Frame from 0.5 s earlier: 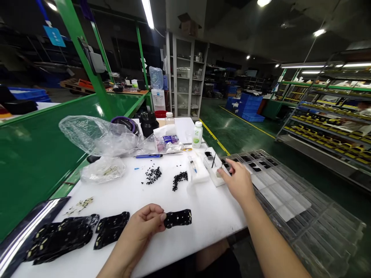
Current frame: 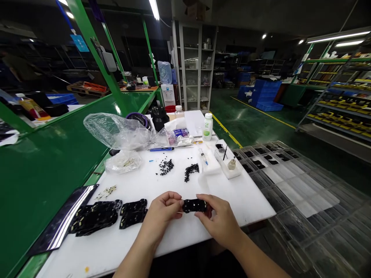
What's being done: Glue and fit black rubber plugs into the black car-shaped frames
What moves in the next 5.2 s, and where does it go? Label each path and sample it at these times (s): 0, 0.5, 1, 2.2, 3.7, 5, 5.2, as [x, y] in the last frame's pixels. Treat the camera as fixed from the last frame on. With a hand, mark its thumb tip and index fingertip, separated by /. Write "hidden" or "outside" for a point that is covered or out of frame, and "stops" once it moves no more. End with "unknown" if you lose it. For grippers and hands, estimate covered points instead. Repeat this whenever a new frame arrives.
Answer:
thin glue applicator stick: [234, 159] [234, 159] [234, 159] [232, 160] [204, 196] [235, 160] [235, 160]
right hand: [198, 213]/[195, 198] [199, 215]/[195, 198] [198, 215]/[196, 198] [232, 159]/[232, 159] [204, 198]/[201, 199] [197, 212]/[194, 194] [200, 209]/[196, 194]

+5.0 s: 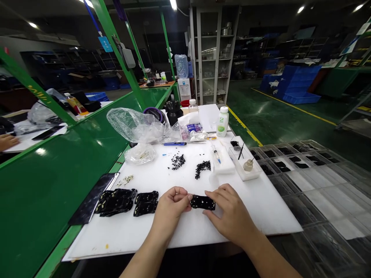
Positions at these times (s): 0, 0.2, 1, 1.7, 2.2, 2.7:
left hand: [193, 194]/[186, 194] [195, 195]/[189, 193] [195, 196]/[191, 194] [197, 195]/[192, 195] [198, 196]/[193, 195] [203, 214]/[201, 188]

